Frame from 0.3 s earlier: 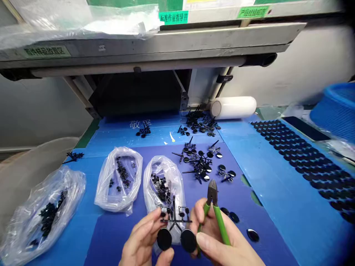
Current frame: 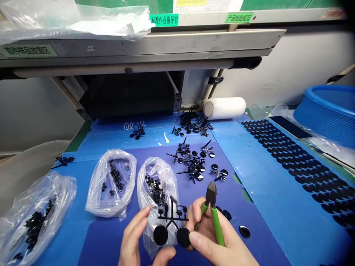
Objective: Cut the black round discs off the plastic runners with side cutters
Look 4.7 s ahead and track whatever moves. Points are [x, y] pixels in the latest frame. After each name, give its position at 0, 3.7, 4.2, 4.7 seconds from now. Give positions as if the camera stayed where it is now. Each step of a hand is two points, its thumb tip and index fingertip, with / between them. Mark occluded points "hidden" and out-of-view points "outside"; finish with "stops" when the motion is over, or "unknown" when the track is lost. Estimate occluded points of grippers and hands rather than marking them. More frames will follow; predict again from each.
black plastic runner: [172, 218] [173, 217] [175, 214] [178, 210]
black round disc: [160, 235] hidden [164, 227] hidden
black round disc: [184, 236] [182, 235] [184, 231] [186, 227]

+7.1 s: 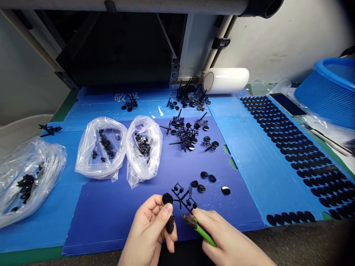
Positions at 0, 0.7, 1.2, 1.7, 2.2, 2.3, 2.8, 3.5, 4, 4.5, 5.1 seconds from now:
green-handled side cutters: [199, 228] [187, 213] [179, 216] [181, 213] [261, 203] [262, 206] [247, 201] [220, 207] [212, 189] [203, 196] [202, 233]
black plastic runner: [182, 199] [183, 197] [171, 196] [166, 168] [166, 168] [166, 168] [170, 168] [195, 236] [184, 205] [181, 212] [184, 230]
black round disc: [168, 199] [168, 200] [161, 207] [150, 202] [221, 200] [218, 195] [218, 192] stops
black round disc: [170, 224] [168, 222] [160, 222] [152, 222] [182, 212] [190, 210] [216, 201] stops
left hand: [173, 202]/[172, 213] [172, 203]/[169, 216] [158, 212]/[158, 219] [152, 206]/[152, 213] [226, 203]/[224, 209] [232, 199]/[232, 205] [181, 177]/[184, 168] [194, 210]/[190, 210] [182, 209]/[171, 195] [181, 206]/[182, 216] [180, 215]/[177, 228]
right hand: [211, 242]/[190, 231] [196, 223]/[184, 212] [189, 223]/[177, 216] [197, 226]/[184, 220] [250, 211]/[250, 210] [255, 214]/[256, 213] [236, 206]/[235, 207] [206, 222]/[209, 216] [198, 200]/[201, 198] [194, 210]/[194, 208] [207, 242]/[190, 229]

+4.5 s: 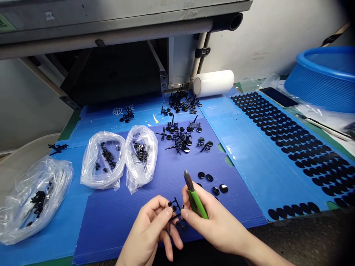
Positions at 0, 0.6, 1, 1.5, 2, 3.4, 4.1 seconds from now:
green-handled side cutters: [193, 194] [196, 230] [196, 230] [193, 226] [191, 224] [219, 191] [184, 178]
black plastic runner: [179, 213] [181, 229] [181, 233] [178, 236] [181, 235] [199, 202] [171, 191]
small black plastic pieces: hidden [171, 215] [171, 217] [167, 219] [169, 218] [188, 204] [91, 163]
left hand: [174, 205]/[174, 214] [170, 212]/[170, 225] [171, 213]/[170, 227] [167, 216]/[168, 230] [170, 213]/[170, 227] [189, 202]/[186, 213] [99, 168]/[98, 173]
right hand: [186, 208]/[185, 205] [203, 238]/[184, 227] [207, 238]/[191, 229] [206, 237]/[186, 224] [201, 230]/[185, 222] [206, 198]/[210, 196] [171, 189]/[177, 187]

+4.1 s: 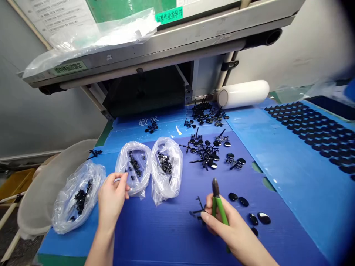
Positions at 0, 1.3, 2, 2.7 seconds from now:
green-handled side cutters: [217, 200] [203, 226] [204, 221] [200, 211]
black plastic runner: [199, 211] [182, 197] [184, 194] [184, 191]
left hand: [132, 177]/[130, 182] [179, 202]/[179, 197] [180, 198]/[180, 195] [181, 194]/[182, 192]
right hand: [204, 210]/[209, 209] [211, 236]/[195, 223] [216, 231]/[200, 221] [213, 224]/[195, 209]

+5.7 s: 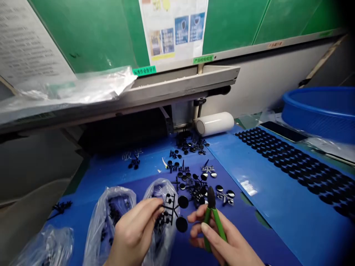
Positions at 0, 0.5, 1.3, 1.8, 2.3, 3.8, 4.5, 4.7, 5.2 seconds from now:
green-handled side cutters: [211, 211] [212, 230] [210, 231] [209, 232] [212, 233] [206, 230] [205, 232] stops
black plastic runner: [172, 210] [182, 258] [181, 262] [179, 263] [179, 259] [178, 255] [177, 257] [178, 257] [177, 260]
black round disc: [181, 225] outside outside outside outside outside outside outside outside
black round disc: [183, 202] [195, 244] [194, 247] [192, 248] [192, 246] [190, 242] [189, 245] stops
left hand: [156, 210]/[162, 202] [162, 265]/[170, 253] outside/[166, 256] outside/[164, 257] [165, 265]/[168, 254] [166, 255]/[169, 249] [165, 256]/[170, 253] [164, 257]/[169, 253] [163, 260]/[170, 256]
right hand: [202, 221]/[198, 219] [203, 250]/[196, 243] [200, 252]/[194, 241] [199, 252]/[194, 245] [198, 250]/[194, 242] [194, 245]/[192, 234] [195, 249]/[192, 240] [195, 250]/[191, 241] [193, 253]/[191, 237]

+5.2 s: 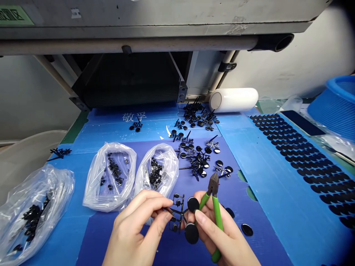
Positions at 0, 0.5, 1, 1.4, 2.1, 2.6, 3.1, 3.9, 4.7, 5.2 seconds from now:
green-handled side cutters: [212, 197] [207, 201] [217, 208] [219, 217] [209, 253] outside outside [208, 245] [183, 258] [234, 244]
black plastic runner: [180, 213] [177, 223] [179, 215] [184, 202] [192, 226] [201, 244] [204, 251] [200, 220] [174, 214] [174, 214]
black round disc: [191, 233] [175, 253] [174, 233] [174, 206] [185, 214] [192, 225] [196, 231] [187, 228] [159, 251] [200, 237]
black round disc: [193, 205] [194, 237] [195, 235] [188, 224] [184, 248] [188, 259] [192, 265] [176, 262] outside hidden
left hand: [165, 210]/[173, 208] [168, 209]/[181, 209] [159, 199]/[159, 189] [182, 214]/[178, 208] [179, 205]/[182, 223] [187, 216]/[190, 237] [192, 219]/[195, 240] [187, 226]/[185, 234] [154, 256]/outside [198, 239]/[201, 249]
right hand: [200, 210]/[194, 197] [197, 216]/[197, 214] [200, 225]/[203, 219] [196, 223]/[201, 217] outside/[199, 242] outside/[196, 254] outside/[203, 263] [214, 256]/[197, 231] outside/[182, 265] [229, 259]/[229, 260]

